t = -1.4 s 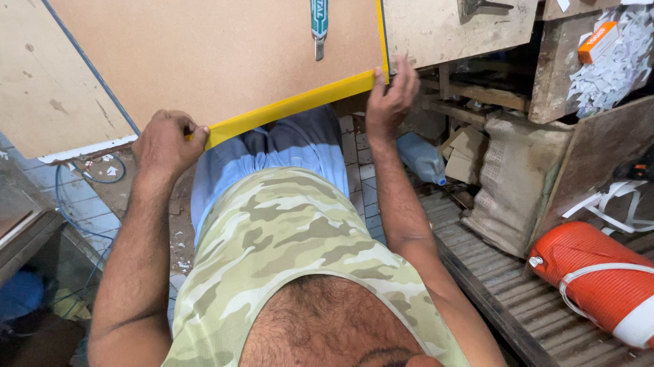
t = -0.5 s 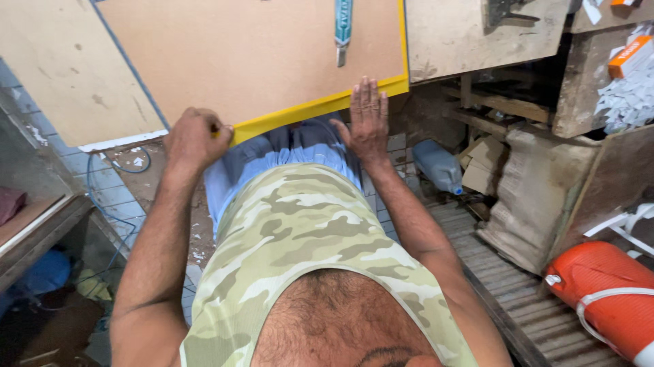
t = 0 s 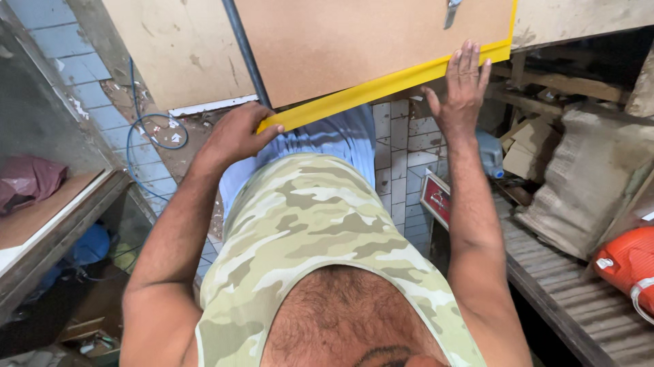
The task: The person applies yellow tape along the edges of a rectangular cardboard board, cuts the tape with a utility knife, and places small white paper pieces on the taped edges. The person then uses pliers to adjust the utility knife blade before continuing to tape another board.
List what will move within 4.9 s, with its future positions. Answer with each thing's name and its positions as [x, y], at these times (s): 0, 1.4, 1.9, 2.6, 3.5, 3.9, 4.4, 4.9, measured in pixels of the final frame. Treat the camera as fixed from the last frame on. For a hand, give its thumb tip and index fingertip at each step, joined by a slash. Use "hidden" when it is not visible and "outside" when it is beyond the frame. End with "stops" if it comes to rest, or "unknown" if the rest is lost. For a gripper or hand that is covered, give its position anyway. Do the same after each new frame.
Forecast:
rectangular framed board with brown backing: [368, 31] [355, 43] [328, 31] [354, 24] [377, 34] [377, 13] stops
yellow tape roll: [264, 126] [258, 114] hidden hidden [255, 120] [247, 122] [234, 81] [255, 80]
teal and red utility knife: [453, 8] hidden hidden hidden [282, 128] [320, 84] [323, 15] [323, 15]
left hand: [280, 131]/[273, 120] [270, 106]/[267, 108] [272, 107]/[266, 108] [273, 108]/[264, 109] [263, 112]/[262, 109] [249, 114]/[246, 109] [275, 106]/[252, 85] [294, 111]/[278, 82]
right hand: [424, 92]/[458, 53] [311, 121]/[324, 87] [381, 101]/[410, 62] unknown

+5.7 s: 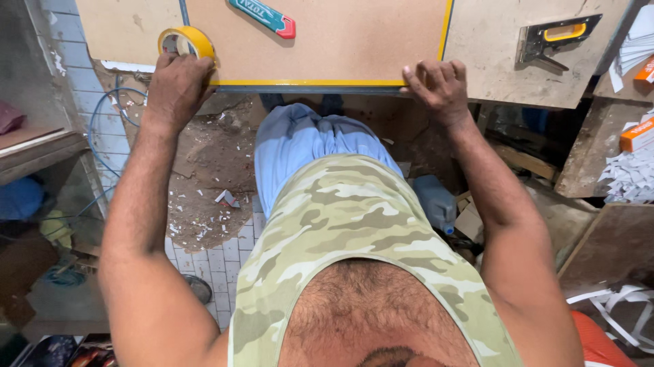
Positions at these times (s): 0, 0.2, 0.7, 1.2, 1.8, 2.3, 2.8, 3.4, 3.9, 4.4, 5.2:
yellow tape roll: [187, 50] [191, 54] [190, 52] [192, 52] [187, 54] [165, 113] [151, 113] [194, 107] [194, 98] [191, 97] [209, 100]
left hand: [217, 87]/[208, 69] [226, 96]/[209, 66] [241, 97]/[211, 64] [225, 90]/[209, 66] [215, 86]/[204, 69] [184, 106]/[158, 99] [160, 108]/[141, 98] [202, 96]/[189, 90] [195, 84]/[200, 90] [192, 82]/[198, 89] [208, 82]/[207, 91]
right hand: [402, 87]/[405, 69] [324, 87]/[319, 70] [254, 87]/[248, 62] [430, 81]/[437, 61] [321, 80]/[315, 60] [199, 87]/[182, 67] [157, 101]/[155, 88] outside outside outside outside

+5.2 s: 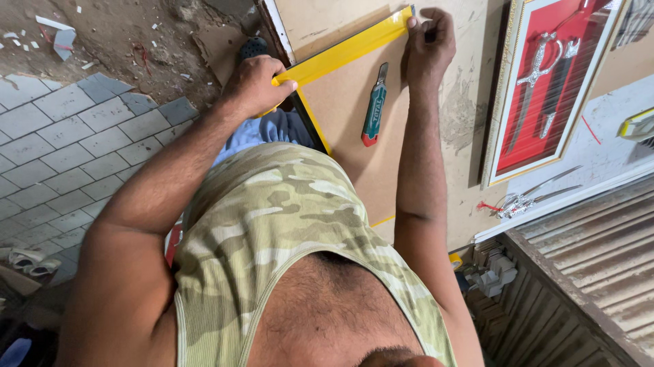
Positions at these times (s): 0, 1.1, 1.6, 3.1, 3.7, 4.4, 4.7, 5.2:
yellow tape roll: [274, 90] [273, 93] [272, 93] [270, 93] [262, 90] [281, 69] [277, 68] [276, 72]
teal and red utility knife: [374, 108] [337, 109] [307, 116] [307, 114] [306, 116] [375, 134] stops
left hand: [294, 86]/[280, 82] [291, 86]/[279, 81] [289, 87]/[280, 78] [289, 86]/[279, 78] [282, 84]/[274, 76] [308, 91]/[296, 71] [307, 87]/[292, 65] [304, 84]/[286, 65]
right hand: [413, 21]/[426, 15] [331, 119]/[337, 107] [301, 124]/[311, 117] [306, 124]/[313, 114] [306, 127]/[313, 124] [317, 99]/[309, 79] [343, 75]/[338, 59] [361, 62]/[364, 47]

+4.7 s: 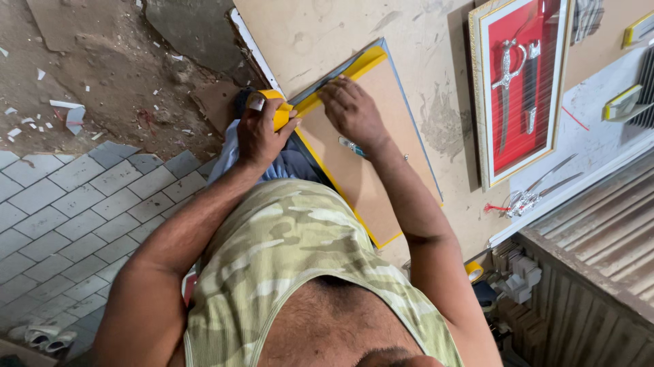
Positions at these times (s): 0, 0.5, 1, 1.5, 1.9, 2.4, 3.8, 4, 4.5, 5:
rectangular framed board with brown backing: [368, 143] [368, 143] [368, 143] [368, 143] [368, 143] [368, 143] [368, 143] [368, 143] [365, 158] [368, 164]
yellow tape roll: [270, 109] [269, 112] [273, 116] [353, 147] [420, 200] [414, 111] [405, 107] [406, 109] [426, 102] [389, 41]
teal and red utility knife: [355, 148] [355, 148] [355, 148] [365, 174] [370, 181] stops
left hand: [299, 121]/[283, 105] [296, 119]/[278, 105] [299, 127]/[279, 109] [360, 154]/[359, 146] [420, 214]/[424, 198] [413, 132]/[412, 110] [404, 112]/[402, 102] [406, 113]/[403, 103] [423, 120]/[427, 106] [388, 58]/[384, 49]
right hand: [330, 106]/[323, 93] [344, 92]/[345, 79] [393, 75]/[421, 60] [382, 180]/[401, 170] [428, 207]/[432, 208] [450, 223]/[447, 227] [414, 180]/[446, 176] [403, 179]/[441, 177] [422, 190]/[453, 201] [427, 188]/[456, 201]

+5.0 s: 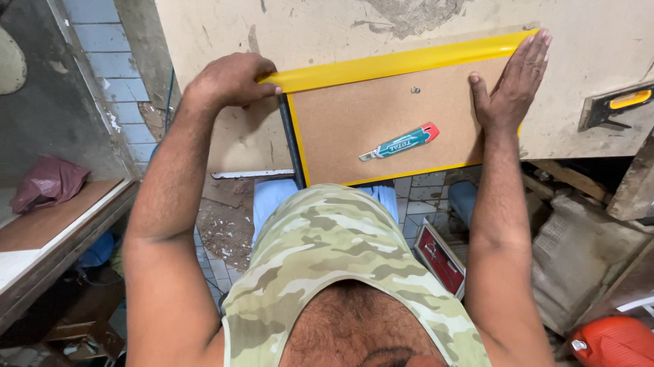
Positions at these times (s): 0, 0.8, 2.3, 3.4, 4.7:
yellow tape roll: [264, 79] [268, 76] [268, 76] [268, 77] [212, 48]
teal and red utility knife: [403, 143] [403, 143] [290, 118] [290, 126] [355, 143]
left hand: [276, 91]/[272, 81] [280, 90]/[278, 75] [278, 90]/[272, 80] [278, 95]/[271, 85] [275, 75]/[262, 49]
right hand: [471, 75]/[533, 36] [378, 93]/[435, 57] [286, 134]/[300, 129] [288, 139]/[298, 136] [322, 121]/[326, 92]

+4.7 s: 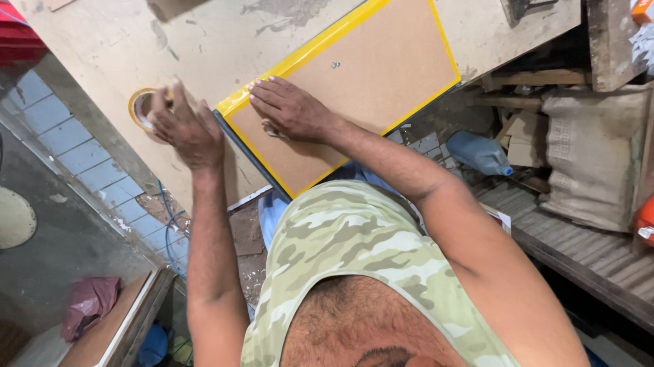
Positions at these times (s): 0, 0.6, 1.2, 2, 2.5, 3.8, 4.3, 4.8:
rectangular framed board with brown backing: [342, 90] [342, 90] [342, 90] [342, 90] [333, 83] [397, 69] [369, 84] [370, 68]
teal and red utility knife: [270, 128] [270, 128] [270, 128] [270, 128] [428, 18] outside stops
left hand: [207, 105]/[182, 87] [260, 101]/[252, 92] [253, 97]/[247, 97] [259, 94]/[250, 88] [363, 133]/[349, 108] [467, 81]/[473, 34] [425, 87]/[428, 54] [417, 83]/[420, 59]
right hand: [265, 124]/[253, 97] [348, 37]/[346, 28] [313, 66]/[301, 56] [364, 92]/[357, 67] [447, 47]/[448, 26] outside outside outside

